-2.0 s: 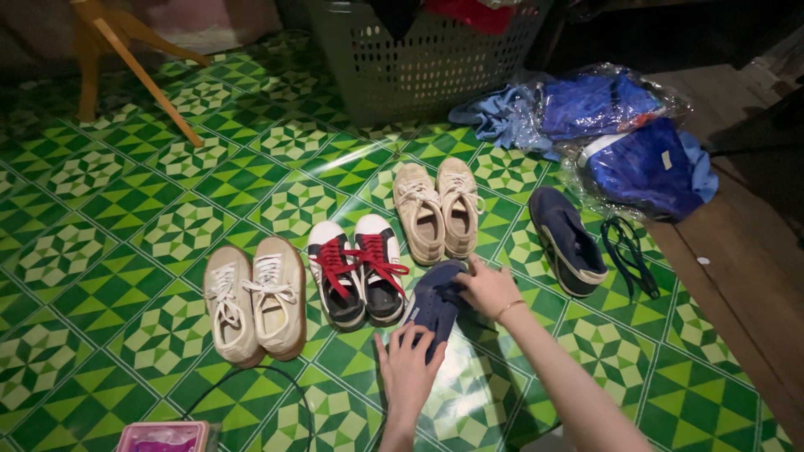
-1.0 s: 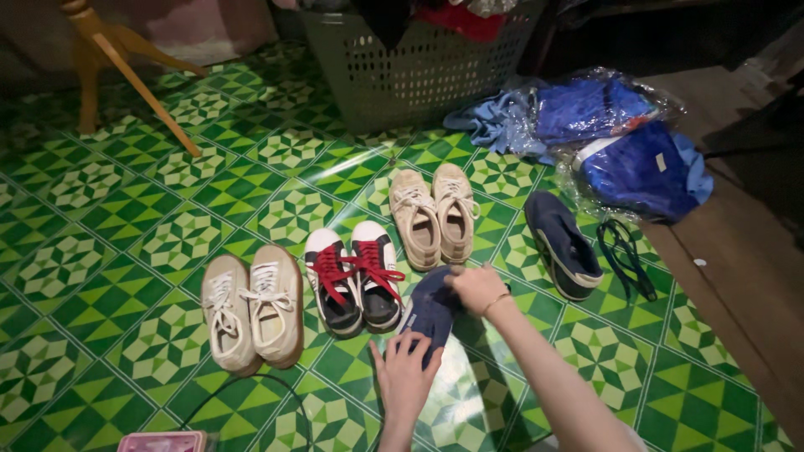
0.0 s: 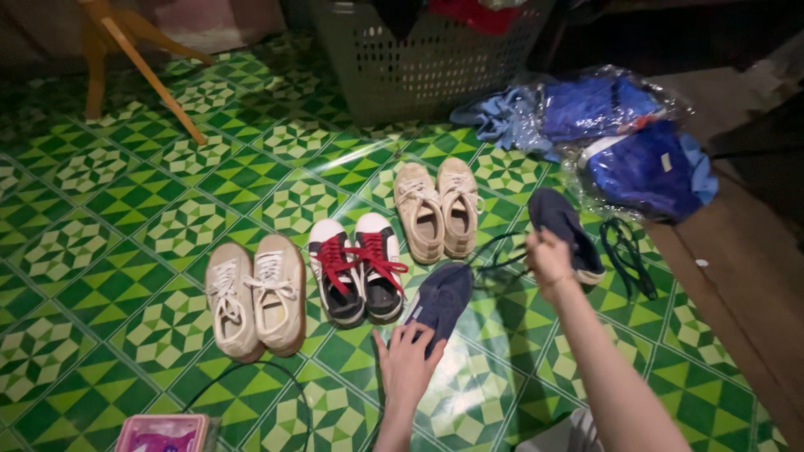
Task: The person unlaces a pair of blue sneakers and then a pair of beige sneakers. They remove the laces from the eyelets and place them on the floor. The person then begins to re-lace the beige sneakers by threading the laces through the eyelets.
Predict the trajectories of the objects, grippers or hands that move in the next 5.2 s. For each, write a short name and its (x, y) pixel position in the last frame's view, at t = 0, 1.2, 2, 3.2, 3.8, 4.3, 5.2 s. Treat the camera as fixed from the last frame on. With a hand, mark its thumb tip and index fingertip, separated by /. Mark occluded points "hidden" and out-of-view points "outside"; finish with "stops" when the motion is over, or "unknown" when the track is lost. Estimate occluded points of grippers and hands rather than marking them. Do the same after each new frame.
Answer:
navy blue sneaker: (440, 305) (437, 303) (441, 319) (552, 234) (563, 236) (558, 244) (558, 244)
navy blue sneaker: (568, 234) (568, 234) (568, 234) (589, 239) (603, 236) stops
dark blue shoelace: (498, 257) (464, 264) (519, 334) (620, 291) (655, 279) (524, 247) (514, 251)
left hand: (441, 345)/(431, 337) (444, 343)/(434, 317) (429, 385)/(418, 360) (587, 286)/(579, 281) (600, 288)/(573, 262) (514, 239)/(506, 232) (503, 260)/(499, 241)
right hand: (532, 242)/(530, 240) (468, 256)/(469, 250) (537, 306)/(530, 310) (601, 285)/(616, 271) (629, 274)/(661, 252) (542, 263)/(543, 253) (529, 275)/(527, 264)

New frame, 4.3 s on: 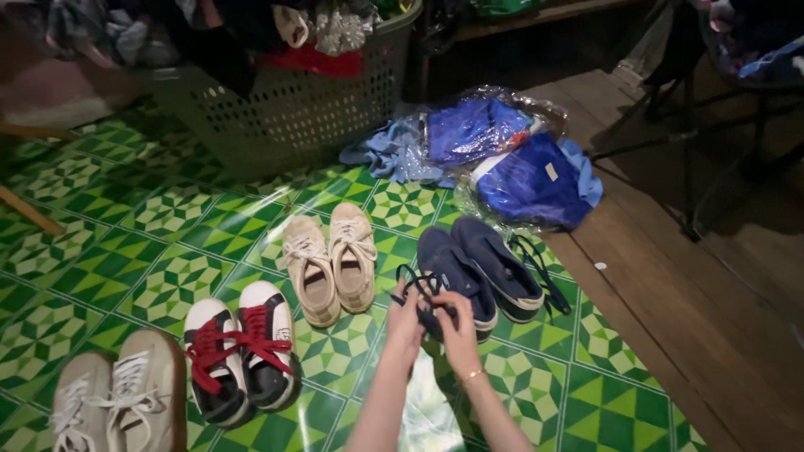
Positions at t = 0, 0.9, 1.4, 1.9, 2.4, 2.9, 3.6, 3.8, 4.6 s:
dark blue shoelace: (421, 294) (414, 299) (419, 310) stops
black and white sneaker with red laces: (215, 362) (215, 362) (215, 362) (215, 362) (215, 362) (215, 362) (215, 362) (216, 357) (191, 327)
black and white sneaker with red laces: (268, 344) (268, 344) (268, 344) (268, 344) (268, 344) (268, 344) (268, 344) (269, 338) (248, 308)
left hand: (411, 286)/(407, 276) (404, 311)/(397, 290) (328, 318)/(311, 294) (323, 320)/(304, 298) (317, 371)/(305, 344) (292, 364)/(291, 340) (244, 400)/(213, 371) (296, 405)/(264, 373) (261, 358)/(238, 351)
right hand: (438, 311)/(437, 300) (433, 322)/(431, 310) (344, 320)/(357, 286) (358, 319)/(372, 297) (366, 314)/(376, 289) (357, 320)/(349, 289) (330, 327)/(335, 295) (349, 315)/(365, 287) (358, 309)/(374, 284)

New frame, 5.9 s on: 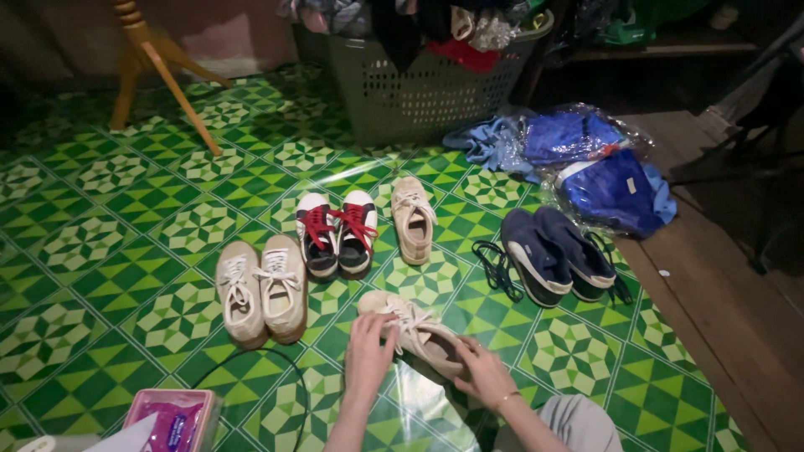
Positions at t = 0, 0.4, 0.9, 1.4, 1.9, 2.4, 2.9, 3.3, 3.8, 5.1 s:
beige sneaker with white laces: (415, 331) (406, 327) (413, 325) (404, 323) (404, 326) (413, 328) (406, 321) (401, 323) (397, 324) (412, 330)
left hand: (395, 329)/(391, 317) (406, 334)/(398, 323) (406, 324)/(404, 318) (347, 259)/(342, 255) (387, 308)/(383, 288) (406, 289)/(395, 277) (409, 326)/(406, 323) (309, 295)/(308, 288) (375, 338)/(368, 324) (396, 327)/(389, 326)
right hand: (457, 382)/(453, 340) (426, 356)/(438, 327) (416, 346)/(429, 326) (414, 346)/(429, 329) (412, 346)/(428, 328) (413, 345)/(428, 327) (412, 344)/(427, 327) (414, 345)/(429, 328) (406, 334)/(411, 326) (446, 306)/(441, 289)

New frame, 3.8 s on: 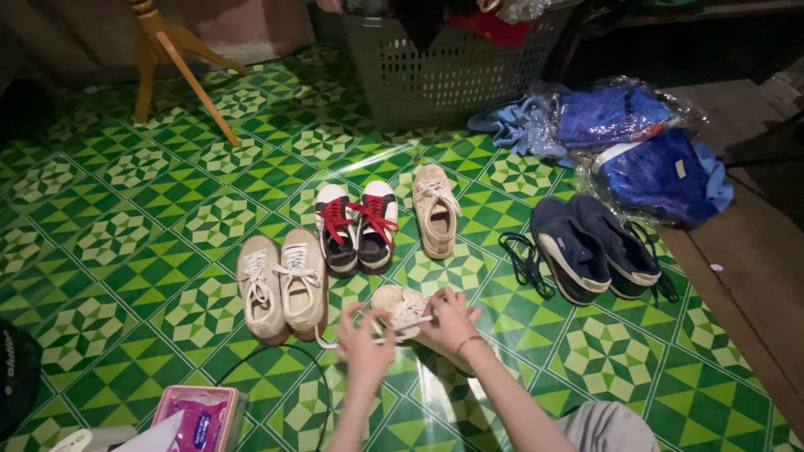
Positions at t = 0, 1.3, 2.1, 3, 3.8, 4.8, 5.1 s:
beige sneaker with white laces: (416, 319) (431, 326) (425, 321) (433, 328) (437, 329) (446, 322) (443, 329)
left hand: (392, 335)/(385, 320) (414, 324)/(407, 323) (425, 320)/(418, 322) (413, 330)/(407, 322) (426, 322)/(422, 317) (426, 316)/(424, 313) (426, 315)/(425, 308)
right hand: (425, 329)/(430, 320) (467, 300)/(462, 282) (433, 319)/(430, 315) (445, 313)/(455, 311) (457, 326)/(456, 294) (475, 296)/(474, 285) (452, 303)/(442, 298)

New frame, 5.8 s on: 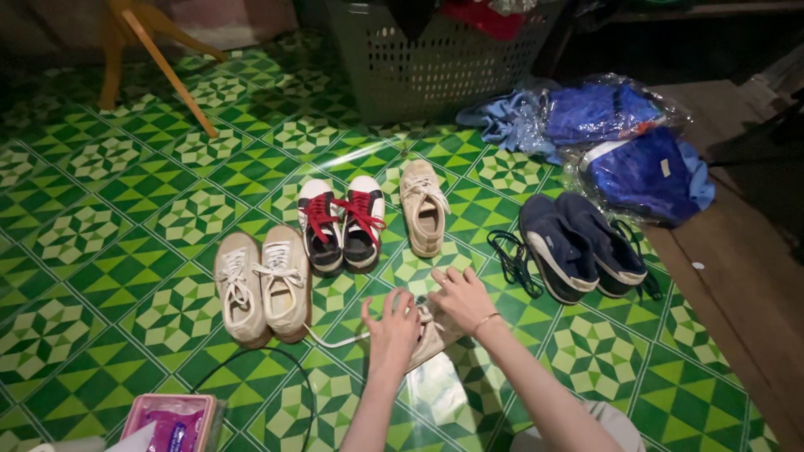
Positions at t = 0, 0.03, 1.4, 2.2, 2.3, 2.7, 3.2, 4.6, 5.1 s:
beige sneaker with white laces: (435, 326) (434, 326) (439, 322) (432, 330) (436, 330) (432, 319) (449, 316) (427, 336) (435, 349)
white wet wipe: (137, 439) (137, 439) (137, 439) (137, 439) (137, 439) (137, 439) (137, 439) (185, 392) (460, 318)
left hand: (415, 319)/(413, 308) (416, 318)/(413, 308) (424, 322)/(415, 314) (424, 324)/(426, 314) (426, 321)/(428, 313) (440, 334)/(428, 325) (444, 341)/(434, 340) (184, 394)/(175, 350) (411, 348)/(422, 330)
right hand: (443, 307)/(435, 298) (446, 302)/(437, 294) (450, 299)/(441, 288) (446, 303)/(438, 295) (445, 302)/(436, 292) (442, 306)/(441, 301) (471, 241)/(473, 237) (410, 313)/(407, 284) (473, 318)/(470, 299)

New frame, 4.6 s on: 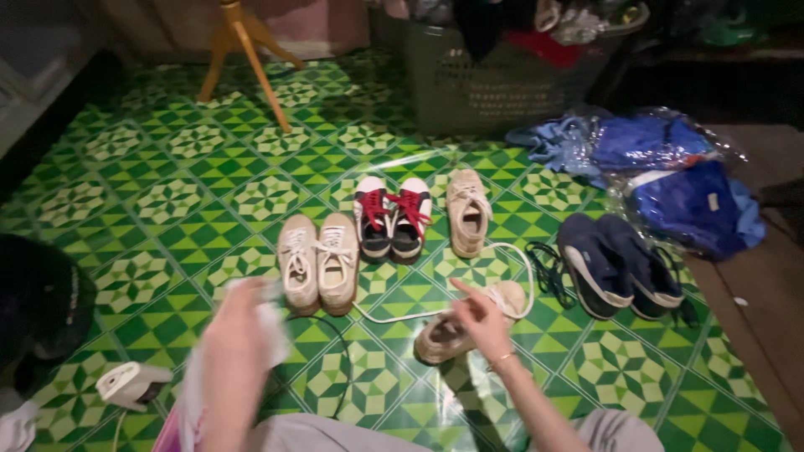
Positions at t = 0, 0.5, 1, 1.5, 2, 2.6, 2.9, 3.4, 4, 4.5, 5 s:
beige sneaker with white laces: (465, 325) (473, 333) (483, 315) (487, 310) (484, 317) (482, 312) (483, 316) (482, 316) (481, 305) stops
white wet wipe: (266, 324) (498, 316) (495, 334) (483, 334) (507, 355) (495, 324) (470, 358) (490, 341) (513, 312) (502, 271) (501, 270)
left hand: (265, 326)/(263, 289) (452, 328)/(463, 314) (470, 331)/(470, 332) (462, 321)/(464, 330) (461, 316)/(469, 328) (455, 312)/(468, 328) (450, 308)/(469, 325) (460, 312)/(470, 325) (474, 333)/(474, 332) stops
right hand: (452, 302)/(452, 276) (510, 319)/(508, 302) (486, 349)/(502, 329) (467, 361)/(470, 333) (518, 360)/(508, 344) (492, 344)/(499, 317) (452, 376)/(460, 351) (479, 370)/(486, 347) (501, 328)/(509, 308) (504, 300)/(489, 276) (512, 297)/(501, 278)

